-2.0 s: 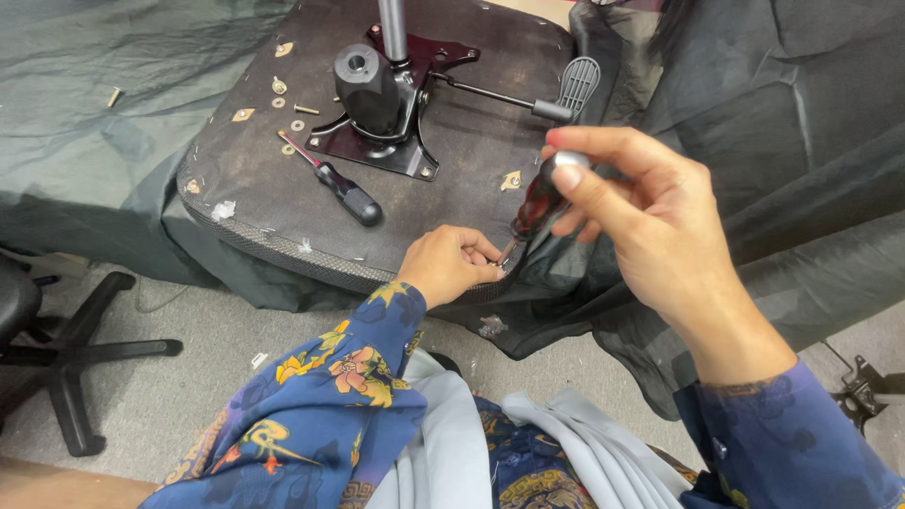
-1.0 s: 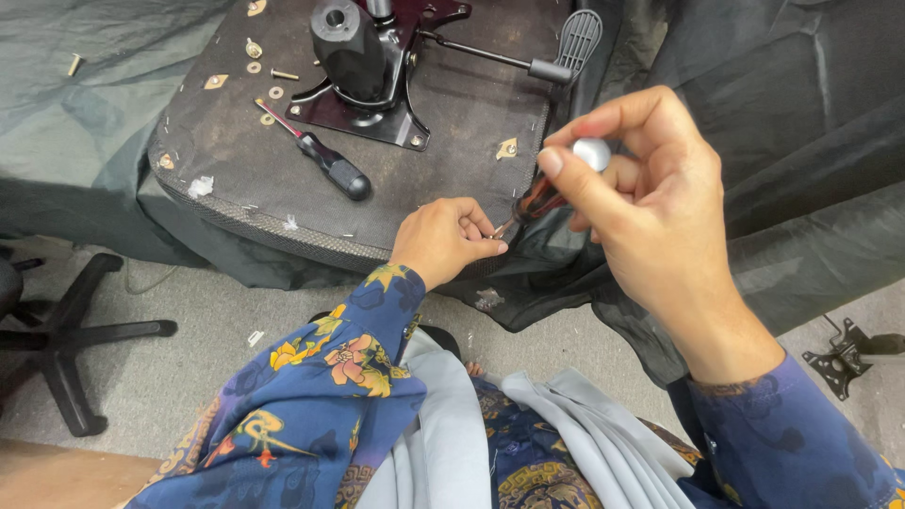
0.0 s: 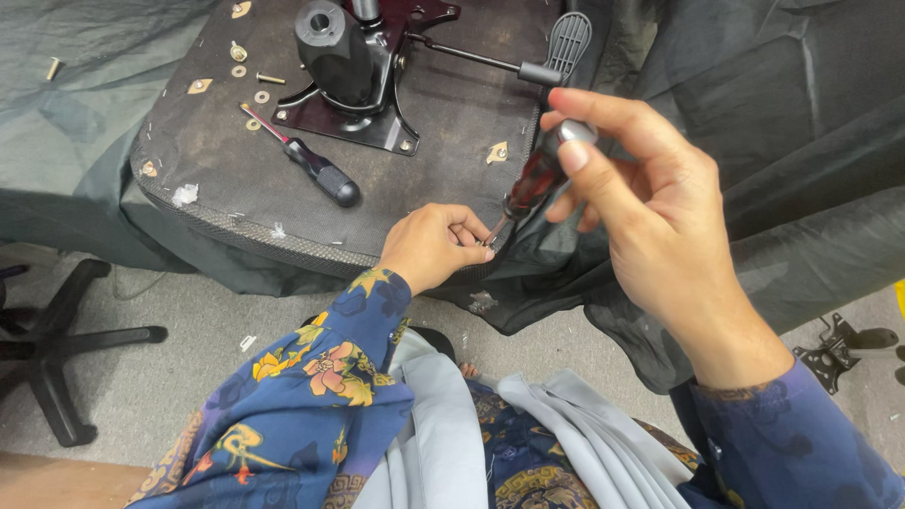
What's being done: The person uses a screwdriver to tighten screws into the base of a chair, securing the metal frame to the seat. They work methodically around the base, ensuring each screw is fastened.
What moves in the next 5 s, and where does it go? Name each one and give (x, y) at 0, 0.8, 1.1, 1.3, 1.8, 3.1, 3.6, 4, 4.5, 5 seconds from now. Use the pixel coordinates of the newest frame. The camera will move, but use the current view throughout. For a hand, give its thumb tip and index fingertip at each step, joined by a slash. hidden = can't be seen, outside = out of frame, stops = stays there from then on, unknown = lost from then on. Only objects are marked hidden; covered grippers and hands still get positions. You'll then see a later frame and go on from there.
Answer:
red and black screwdriver with silver cap: (530, 187) (537, 205) (543, 190) (528, 201) (539, 183) (528, 206) (519, 202) (519, 191) (516, 195) (513, 200)
right hand: (575, 155)/(562, 115) (554, 166)/(589, 143) (604, 143)/(570, 120) (537, 164)/(554, 136) (589, 136)/(572, 115) (549, 153)/(556, 141) (529, 160)/(564, 141) (554, 137)/(536, 116) (549, 155)/(528, 124) (543, 169)/(522, 142)

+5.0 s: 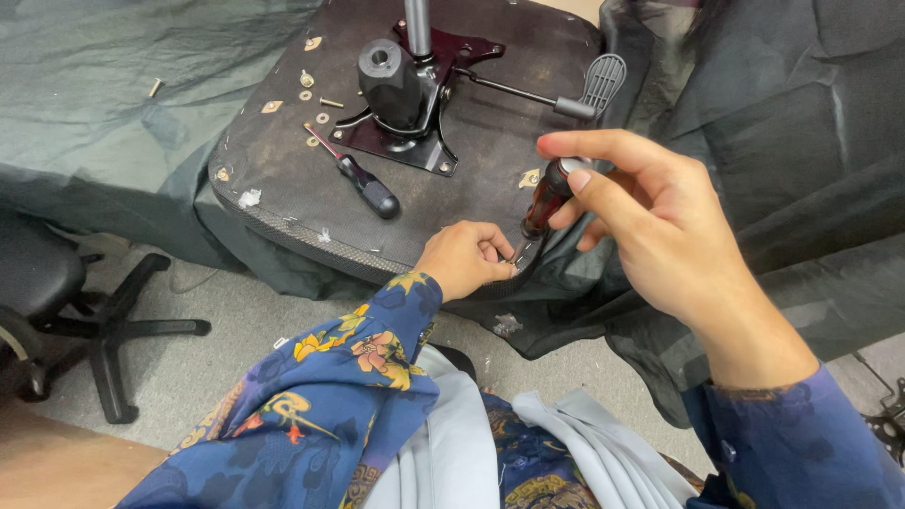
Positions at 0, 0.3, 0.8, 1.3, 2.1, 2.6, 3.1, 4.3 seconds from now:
red and black screwdriver with silver cap: (544, 206) (551, 225) (545, 220) (550, 216) (558, 212) (549, 208) (560, 216) (564, 211)
right hand: (574, 179)/(556, 155) (552, 189)/(590, 175) (548, 183)/(577, 164) (557, 174)/(583, 161) (595, 181)/(571, 168) (579, 179)/(561, 161) (568, 184)/(591, 152) (595, 163)/(579, 145)

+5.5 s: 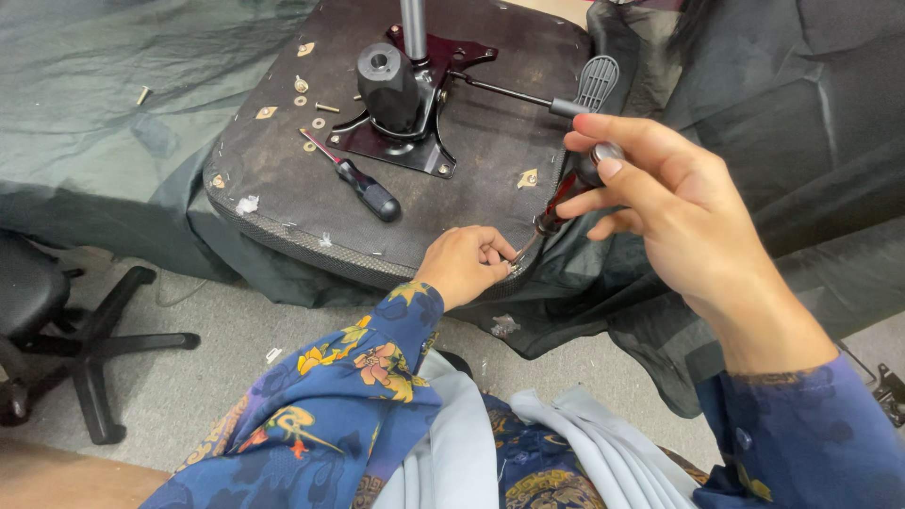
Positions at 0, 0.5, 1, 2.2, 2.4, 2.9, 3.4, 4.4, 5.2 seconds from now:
red and black screwdriver with silver cap: (566, 199) (566, 209) (570, 215) (554, 213) (562, 220) (571, 224) (544, 193) (507, 226) (518, 239)
left hand: (506, 270)/(507, 259) (491, 237)/(492, 218) (480, 240)/(459, 191) (513, 270)/(459, 187) (515, 271)/(460, 188) (511, 271)/(460, 190) (392, 165)/(390, 155) (303, 119)/(292, 107) (337, 130)/(325, 133)
right hand: (607, 163)/(583, 135) (586, 158)/(572, 156) (584, 165)/(601, 144) (556, 182)/(586, 164) (561, 182)/(619, 178) (557, 198)/(577, 205) (565, 208)/(556, 181) (502, 231)/(485, 219) (512, 231)/(498, 227)

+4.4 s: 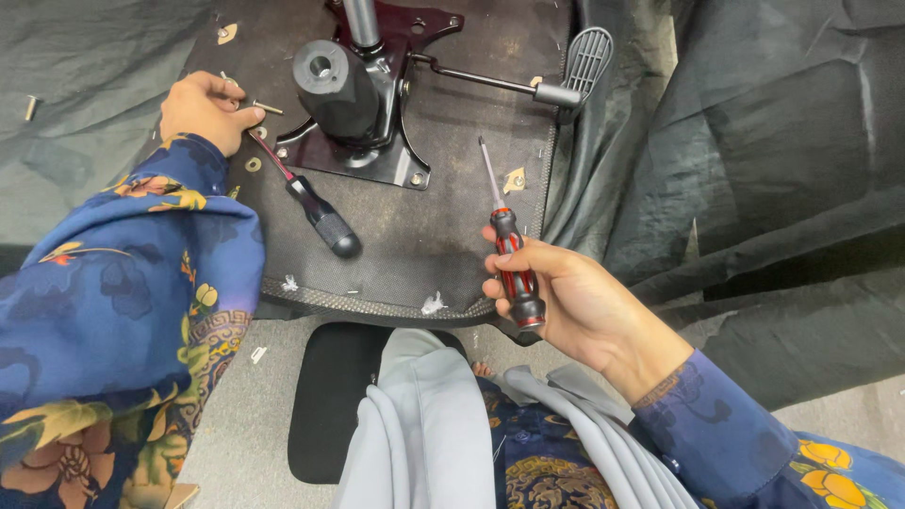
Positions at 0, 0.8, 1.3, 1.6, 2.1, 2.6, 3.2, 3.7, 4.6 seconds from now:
red and black screwdriver with silver cap: (509, 247) (522, 260) (549, 268) (578, 283) (630, 286) (631, 192) outside (674, 8) (619, 16)
small metal screw: (267, 107) (279, 149) (495, 268) (534, 297) (561, 335) (558, 224) hidden hidden hidden
left hand: (258, 113)/(243, 99) (296, 142)/(282, 145) (491, 247)/(485, 229) (504, 253)/(506, 234) (516, 264)/(519, 248) (513, 210)/(516, 197) (544, 74)/(541, 76) (545, 88)/(534, 98) (543, 107)/(544, 97)
right hand: (504, 257)/(483, 238) (516, 254)/(497, 244) (540, 263)/(519, 248) (570, 279)/(555, 268) (625, 273)/(604, 262) (621, 192)/(601, 190) (690, 10)/outside (689, 18)/outside (621, 5)/outside

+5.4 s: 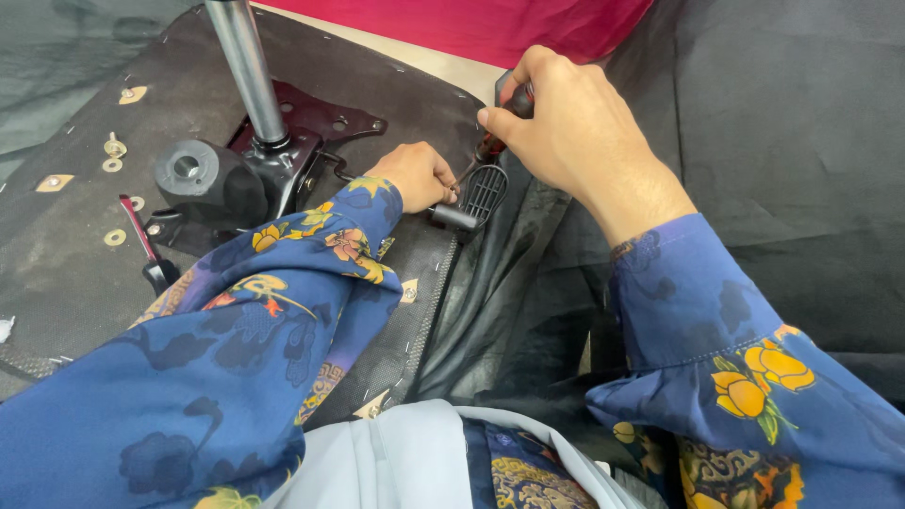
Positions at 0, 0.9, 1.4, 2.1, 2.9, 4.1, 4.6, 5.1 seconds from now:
red and black screwdriver with silver cap: (493, 141) (487, 130) (485, 126) (486, 121) (494, 128) (468, 214) (456, 216) (458, 221)
left hand: (452, 200)/(453, 192) (452, 198)/(443, 185) (449, 198)/(445, 185) (447, 195)/(449, 182) (447, 198)/(440, 184) (444, 206)/(443, 188) (435, 187)/(432, 183) (441, 188)/(455, 181)
right hand: (492, 121)/(521, 101) (503, 99)/(500, 66) (481, 84)/(495, 72) (498, 95)/(494, 52) (491, 70)/(520, 66) (486, 222)/(490, 193) (464, 239)/(470, 206) (464, 244)/(469, 210)

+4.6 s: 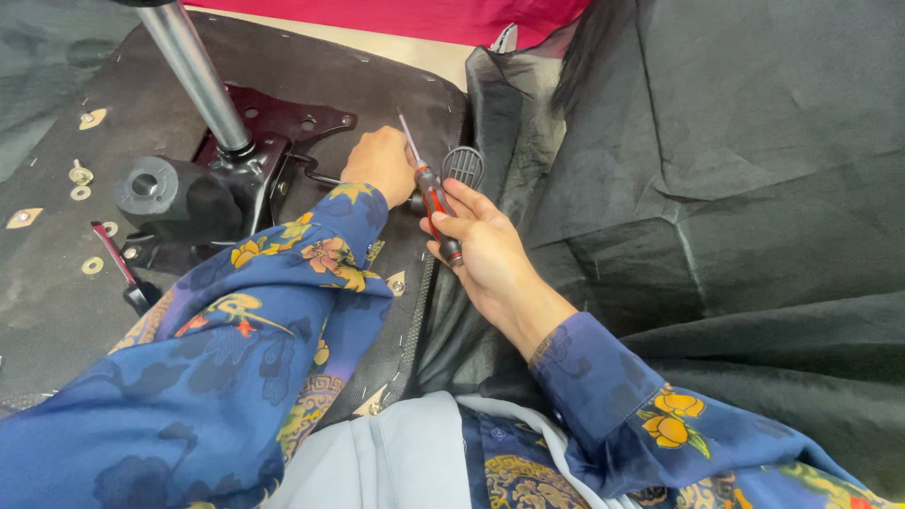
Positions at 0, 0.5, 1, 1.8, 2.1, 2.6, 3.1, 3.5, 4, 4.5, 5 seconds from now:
red and black screwdriver with silver cap: (431, 194) (434, 198) (432, 196) (455, 112) (455, 108) (455, 113) (456, 111) (448, 105) (451, 103) (448, 104) (441, 104)
left hand: (413, 169)/(409, 166) (418, 170)/(433, 161) (407, 166)/(423, 165) (423, 185)/(418, 169) (426, 184)/(418, 171) (425, 184)/(419, 172) (425, 182)/(420, 168) (426, 184)/(420, 168) (424, 185)/(421, 169) (422, 182)/(422, 169) (420, 179)/(419, 168)
right hand: (439, 216)/(445, 184) (441, 220)/(445, 187) (440, 220)/(444, 186) (448, 75)/(468, 37) (452, 68)/(472, 29) (453, 74)/(469, 44) (447, 77)/(464, 51) (434, 80)/(450, 50) (442, 65)/(459, 38) (444, 57)/(452, 20) (438, 35)/(432, 13)

